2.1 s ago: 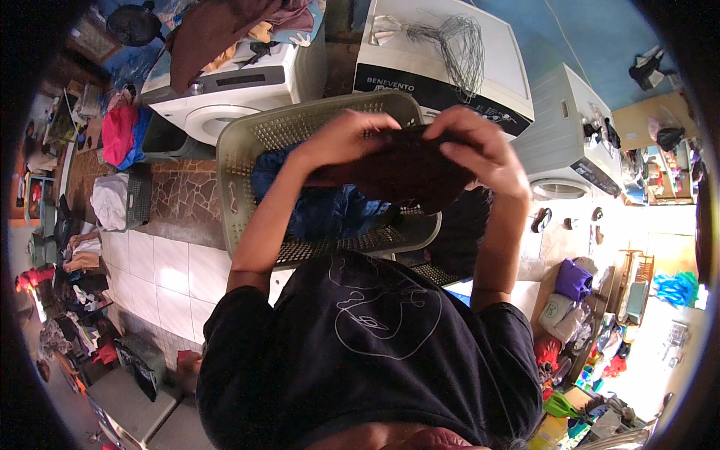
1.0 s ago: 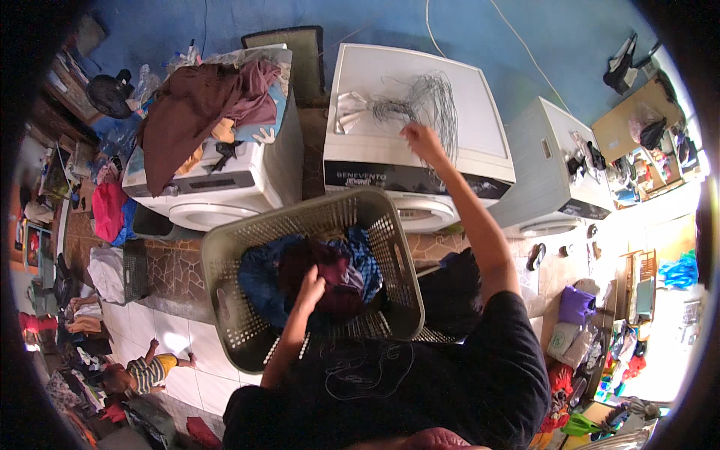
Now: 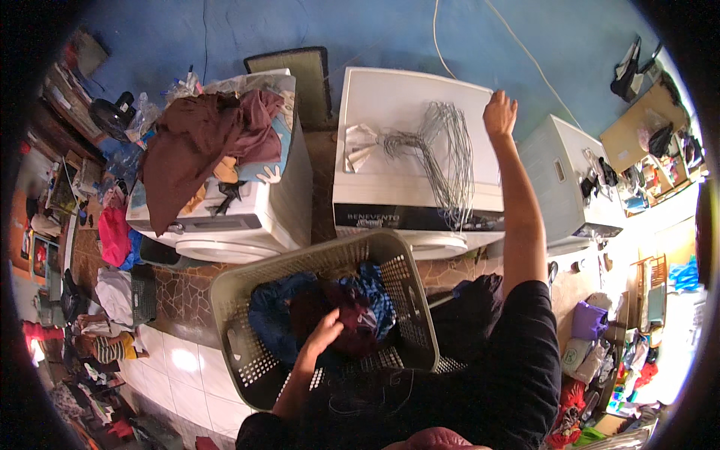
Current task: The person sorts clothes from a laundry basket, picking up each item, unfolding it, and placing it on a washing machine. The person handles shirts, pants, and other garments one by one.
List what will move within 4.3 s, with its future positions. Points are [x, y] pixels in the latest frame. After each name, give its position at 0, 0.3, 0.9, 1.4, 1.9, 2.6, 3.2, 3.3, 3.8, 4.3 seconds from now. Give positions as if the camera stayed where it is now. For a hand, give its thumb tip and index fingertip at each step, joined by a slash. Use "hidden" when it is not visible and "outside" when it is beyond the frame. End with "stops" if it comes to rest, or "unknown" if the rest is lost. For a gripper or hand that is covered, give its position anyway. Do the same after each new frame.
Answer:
maroon shirt: [338, 315] [352, 316] [342, 315] [346, 327] [377, 314] [372, 321] [369, 324] [366, 323] [542, 299] [558, 293]
wire hanger: [478, 141] [463, 203] [372, 335] [384, 374] [376, 349] [392, 310] [425, 327] [430, 322] [643, 341] [614, 349]
left hand: [343, 325]/[349, 309] [353, 281]/[361, 267] [314, 283]/[292, 274] [319, 279]/[319, 273] [354, 314]/[344, 293] [359, 338]/[347, 316] [317, 237]/[315, 231] [319, 229]/[315, 219] [422, 341]/[430, 308] [493, 339]/[488, 324]
right hand: [492, 102]/[495, 96] [474, 140]/[480, 142] [393, 305]/[411, 290] [387, 360]/[380, 366] [421, 306]/[409, 306] [401, 274]/[393, 276] [442, 327]/[430, 327] [454, 330]/[442, 330] [662, 326]/[665, 309] [626, 350]/[626, 340]

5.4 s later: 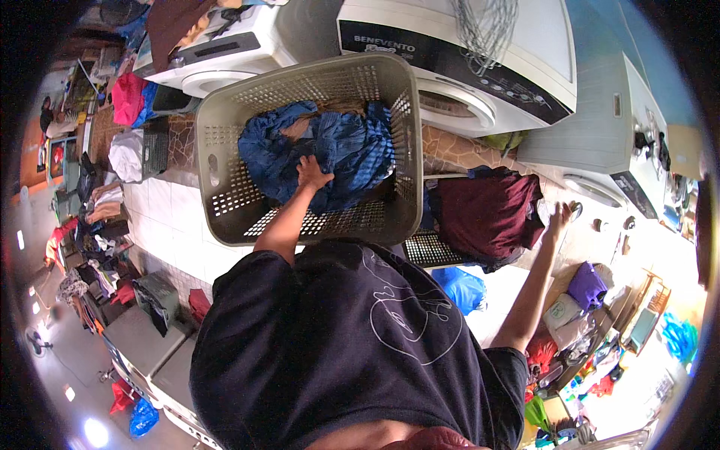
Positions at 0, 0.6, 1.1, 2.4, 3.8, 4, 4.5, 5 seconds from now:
blue jeans with tan patch: [304, 155] [270, 164] [141, 163] [304, 166] [261, 159] [312, 153] [321, 143] [314, 142]
wire hanger: hidden hidden hidden hidden hidden hidden [483, 3] [500, 4]
left hand: [331, 174]/[313, 155] [247, 170]/[248, 164] [98, 148]/[111, 113] [306, 154]/[307, 140] [178, 90]/[186, 69] [280, 133]/[288, 116] [322, 177]/[322, 159] [314, 152]/[308, 134]
right hand: [559, 205]/[562, 204] [318, 206]/[323, 166] [243, 257]/[228, 223] [343, 177]/[365, 164] [391, 136]/[393, 128] [403, 114]/[401, 118] outside outside

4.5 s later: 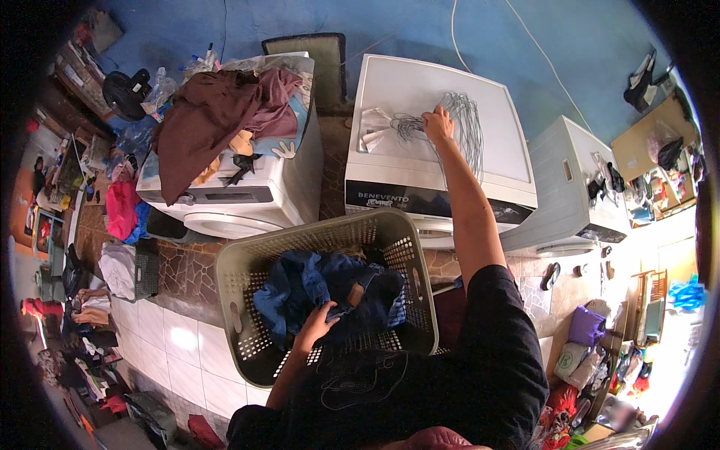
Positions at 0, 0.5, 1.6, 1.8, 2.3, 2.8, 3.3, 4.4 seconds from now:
blue jeans with tan patch: [338, 292] [340, 297] [316, 309] [311, 317] [329, 310] [335, 313] stops
wire hanger: [452, 135] [469, 139] [342, 285] [360, 290] [352, 319] [341, 324] [337, 305] hidden
left hand: [338, 319]/[335, 303] [333, 301]/[327, 286] [271, 269]/[269, 254] [250, 286]/[245, 269] [275, 328]/[280, 308] [366, 291]/[344, 278] [344, 276]/[347, 281] [347, 298]/[336, 294]
right hand: [427, 120]/[425, 119] [471, 96]/[470, 86] [374, 293]/[373, 290] [356, 283]/[358, 278] [341, 305]/[341, 300] [334, 317]/[335, 313] [338, 308]/[340, 303] [334, 289]/[334, 281]

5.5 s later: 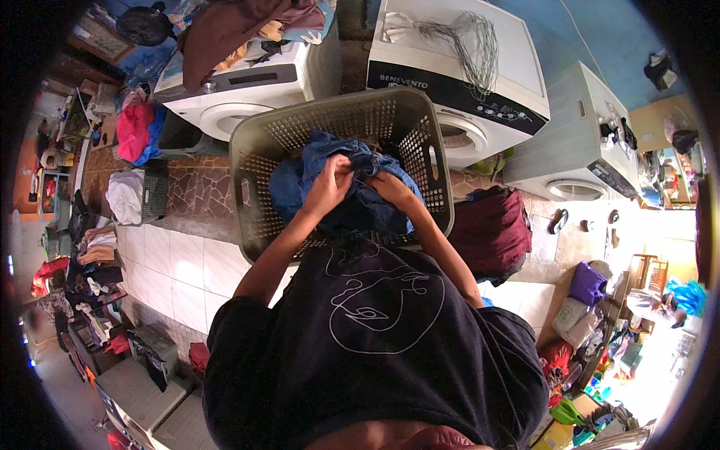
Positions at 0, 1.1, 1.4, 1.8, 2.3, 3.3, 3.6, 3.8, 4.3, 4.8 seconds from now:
blue jeans with tan patch: [354, 186] [353, 171] [338, 169] [391, 100] [583, 171] [586, 249] [507, 238] [459, 245] [496, 230] [496, 230]
left hand: [353, 180]/[353, 156] [311, 142]/[316, 125] [304, 130]/[309, 111] [259, 52]/[263, 41] [431, 195]/[436, 151] [518, 243]/[528, 224] [461, 281]/[463, 257] [453, 285]/[455, 278] [406, 188]/[409, 183] [361, 198]/[350, 179]
right hand: [366, 179]/[362, 178] [429, 167]/[429, 156] [400, 188]/[396, 150] [493, 95]/[495, 82] [676, 226]/[679, 220] [631, 305]/[639, 300] [539, 285]/[548, 276] [484, 273]/[490, 263] [540, 254]/[550, 254] [491, 221]/[494, 215]

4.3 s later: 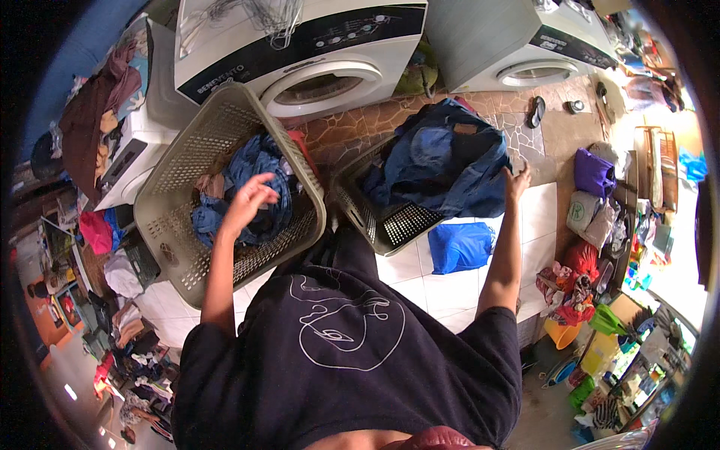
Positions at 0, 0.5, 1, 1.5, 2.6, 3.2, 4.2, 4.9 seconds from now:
lighter blue jeans with brown patch: [245, 197] [246, 199] [234, 198] [158, 234] [205, 228] [135, 249] [223, 205] [252, 196]
left hand: [265, 191]/[272, 179] [270, 195]/[253, 182] [237, 206]/[232, 205] [119, 262]/[126, 241] [195, 162]/[203, 154] [111, 264]/[117, 243] [196, 195]/[190, 176] [230, 190]/[220, 184]
right hand: [505, 170]/[520, 167] [408, 163]/[409, 154] [270, 196]/[275, 192] [191, 225]/[189, 188] [231, 239]/[220, 232] [205, 148]/[209, 139] [268, 167]/[267, 168] outside

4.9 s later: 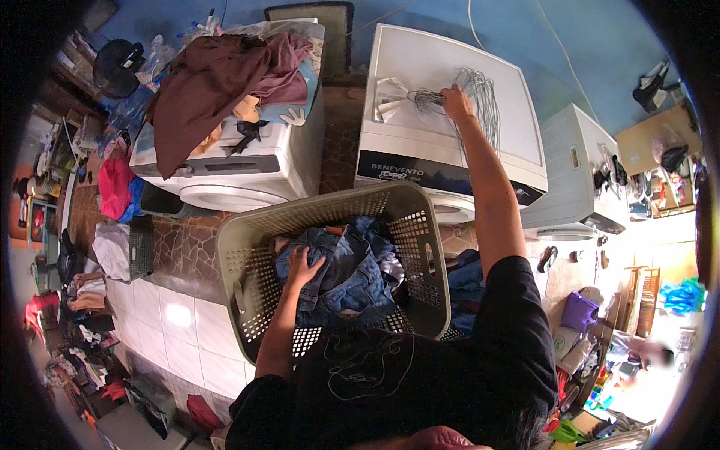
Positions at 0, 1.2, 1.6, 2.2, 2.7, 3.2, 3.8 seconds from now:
lighter blue jeans with brown patch: [340, 276] [347, 286] [354, 289] stops
wire hanger: [470, 112] [363, 184] [378, 243] [374, 265] [376, 297] [359, 293] [360, 271]
left hand: [322, 260]/[306, 247] [322, 254]/[315, 242] [318, 248]/[322, 237] [285, 247]/[286, 233] [309, 305]/[310, 300] [381, 264]/[346, 260] [365, 252]/[365, 251]
right hand: [446, 98]/[442, 94] [425, 218]/[411, 218] [417, 274]/[410, 274] [379, 279]/[383, 277] [370, 291]/[370, 283] [356, 295]/[357, 288] [357, 281]/[360, 280]

